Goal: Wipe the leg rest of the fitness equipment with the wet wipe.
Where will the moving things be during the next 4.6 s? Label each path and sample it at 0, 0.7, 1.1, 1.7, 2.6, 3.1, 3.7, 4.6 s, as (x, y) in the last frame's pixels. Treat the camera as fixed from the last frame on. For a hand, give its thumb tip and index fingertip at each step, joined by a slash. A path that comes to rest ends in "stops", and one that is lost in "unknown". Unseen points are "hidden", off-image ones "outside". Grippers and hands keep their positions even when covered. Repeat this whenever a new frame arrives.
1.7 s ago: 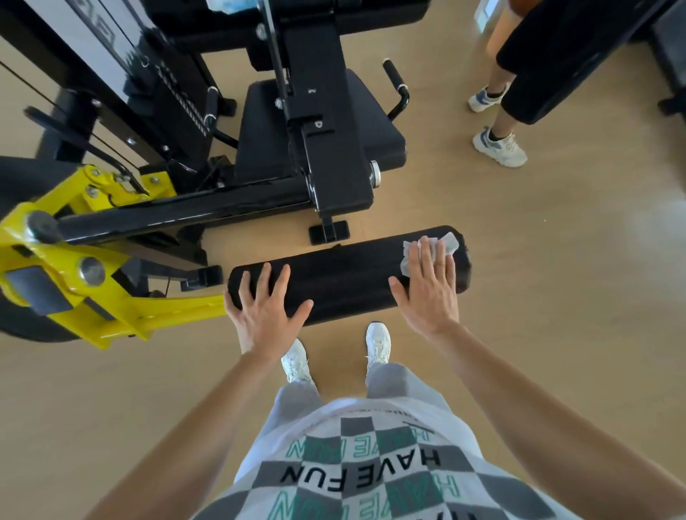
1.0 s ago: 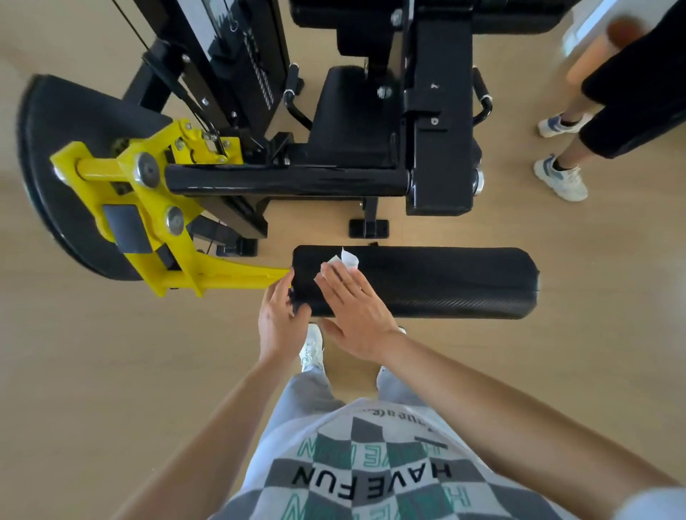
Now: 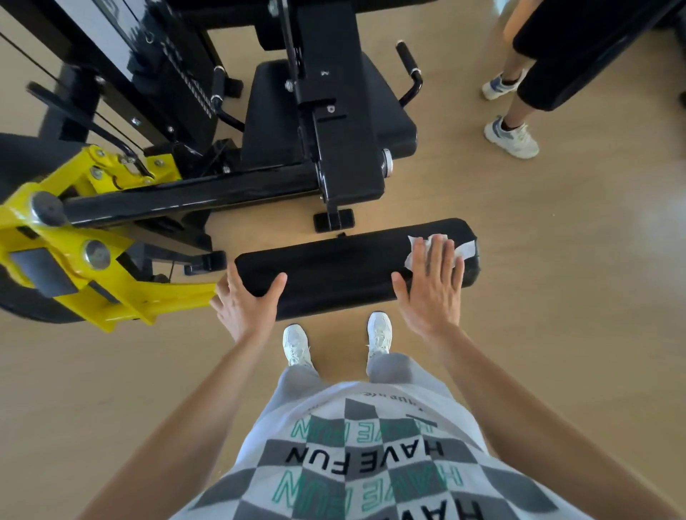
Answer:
white wet wipe: (437, 250) (354, 250) (254, 272) (413, 254) (331, 262) (271, 271) (436, 248) (324, 258)
left hand: (280, 275)/(229, 264) (279, 298)/(234, 275) (232, 311)/(234, 285) (279, 277)/(237, 262) (254, 311)/(237, 273) (244, 328)/(236, 289) (271, 275)/(230, 261) (250, 289)/(236, 270)
right hand: (399, 274)/(425, 241) (327, 291)/(341, 247) (250, 325)/(238, 282) (386, 279)/(403, 245) (305, 305)/(308, 262) (259, 322)/(243, 286) (401, 263)/(421, 233) (286, 292)/(288, 256)

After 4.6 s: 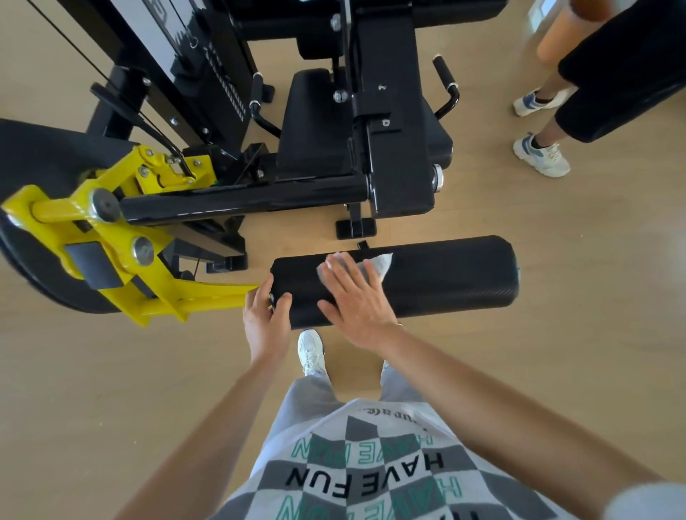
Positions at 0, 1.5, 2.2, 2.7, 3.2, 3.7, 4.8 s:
white wet wipe: (360, 268) (423, 260) (311, 276) (411, 264) (481, 245) (437, 255) (439, 266)
left hand: (285, 294)/(271, 274) (299, 279)/(270, 265) (268, 295)/(275, 276) (316, 291)/(301, 267) (328, 282)/(313, 257) (332, 281)/(315, 258) (301, 288)/(281, 265)
right hand: (321, 300)/(325, 264) (380, 271)/(387, 248) (294, 323)/(279, 287) (400, 288)/(398, 257) (460, 245)/(462, 243) (416, 274)/(421, 244) (428, 300)/(432, 262)

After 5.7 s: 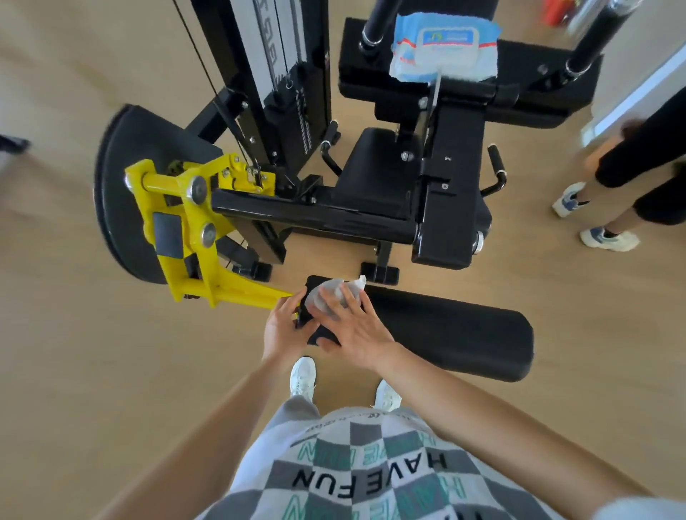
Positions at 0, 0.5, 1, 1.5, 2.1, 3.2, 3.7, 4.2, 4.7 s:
white wet wipe: (332, 296) (324, 285) (344, 286) (362, 289) (343, 297) (346, 294) (343, 284) (325, 292) (356, 294)
left hand: (316, 319)/(304, 290) (319, 319)/(304, 298) (314, 319)/(302, 298) (313, 318)/(302, 298) (314, 319)/(303, 300) (319, 296)/(310, 282) (310, 314)/(301, 299) (296, 314)/(293, 320) (311, 313)/(304, 292)
right hand: (321, 338)/(313, 304) (313, 330)/(308, 286) (334, 321)/(330, 277) (352, 325)/(351, 279) (339, 329)/(340, 285) (333, 315)/(332, 284) (347, 288)/(350, 283) (313, 308)/(314, 291) (342, 307)/(348, 283)

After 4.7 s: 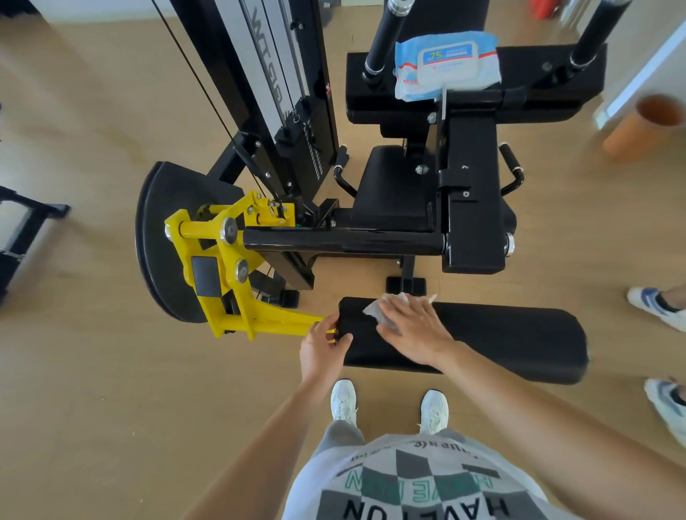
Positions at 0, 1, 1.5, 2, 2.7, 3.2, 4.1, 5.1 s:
white wet wipe: (390, 311) (385, 323) (437, 321) (530, 325) (553, 328) (510, 326) (540, 323) (435, 328)
left hand: (348, 335)/(339, 315) (347, 343)/(335, 325) (380, 334)/(360, 295) (388, 340)/(368, 303) (379, 342)/(363, 317) (385, 346)/(368, 316) (375, 347)/(365, 326) (379, 344)/(365, 307)
right hand: (379, 325)/(380, 301) (383, 355)/(378, 318) (420, 345)/(426, 314) (504, 338)/(524, 318) (523, 338)/(536, 317) (494, 353)/(497, 321) (514, 331)/(525, 310) (414, 362)/(422, 322)

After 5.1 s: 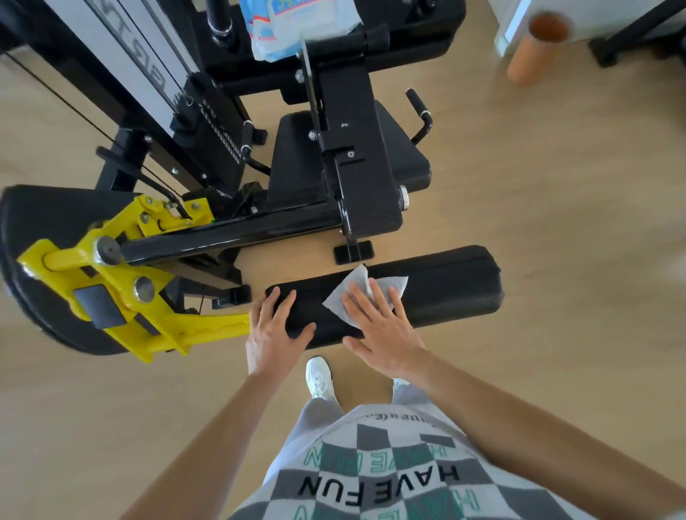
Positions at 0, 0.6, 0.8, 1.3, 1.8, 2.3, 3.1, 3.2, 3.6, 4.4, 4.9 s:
white wet wipe: (360, 295) (329, 300) (310, 313) (285, 301) (302, 299) (346, 283) (310, 296) (303, 300) (392, 275) (424, 276) (460, 262)
left hand: (312, 325)/(290, 292) (287, 338)/(266, 307) (279, 342)/(266, 307) (275, 346)/(269, 315) (273, 362)/(272, 336) (270, 370)/(271, 344) (282, 339)/(268, 312) (283, 342)/(269, 314) (284, 337)/(269, 317) (327, 320)/(307, 292) (323, 332)/(307, 302)
right hand: (346, 334)/(348, 292) (317, 339)/(316, 298) (319, 347)/(301, 315) (277, 331)/(268, 299) (294, 325)/(294, 292) (326, 302)/(343, 272) (299, 322)/(297, 290) (296, 330)/(288, 297) (372, 293)/(379, 267) (404, 295)/(408, 266) (435, 267)/(439, 251)

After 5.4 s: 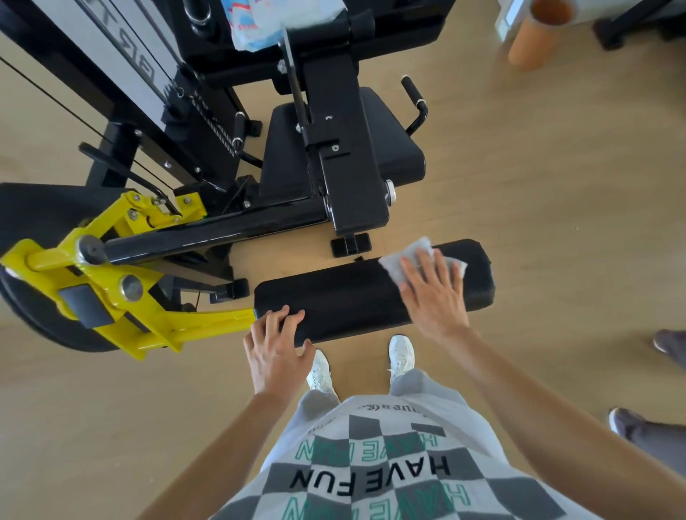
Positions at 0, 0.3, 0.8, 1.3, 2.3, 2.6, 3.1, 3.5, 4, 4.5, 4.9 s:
white wet wipe: (418, 263) (370, 277) (388, 270) (362, 270) (296, 290) (306, 283) (317, 289) (306, 287) (285, 306) (278, 297) (229, 315)
left hand: (303, 346)/(298, 319) (303, 350)/(298, 321) (301, 335)/(279, 293) (295, 358)/(282, 317) (285, 390)/(290, 356) (272, 351)/(264, 321) (289, 331)/(275, 299) (280, 347)/(274, 314) (303, 323)/(306, 298) (268, 307)/(258, 290) (217, 326)/(221, 320)
right hand: (406, 281)/(406, 257) (353, 299)/(354, 270) (369, 287)/(371, 269) (352, 284)/(352, 267) (299, 307)/(290, 283) (303, 297)/(303, 278) (313, 310)/(308, 284) (300, 299)/(297, 274) (327, 298)/(323, 266) (315, 317)/(316, 277) (295, 327)/(290, 283)

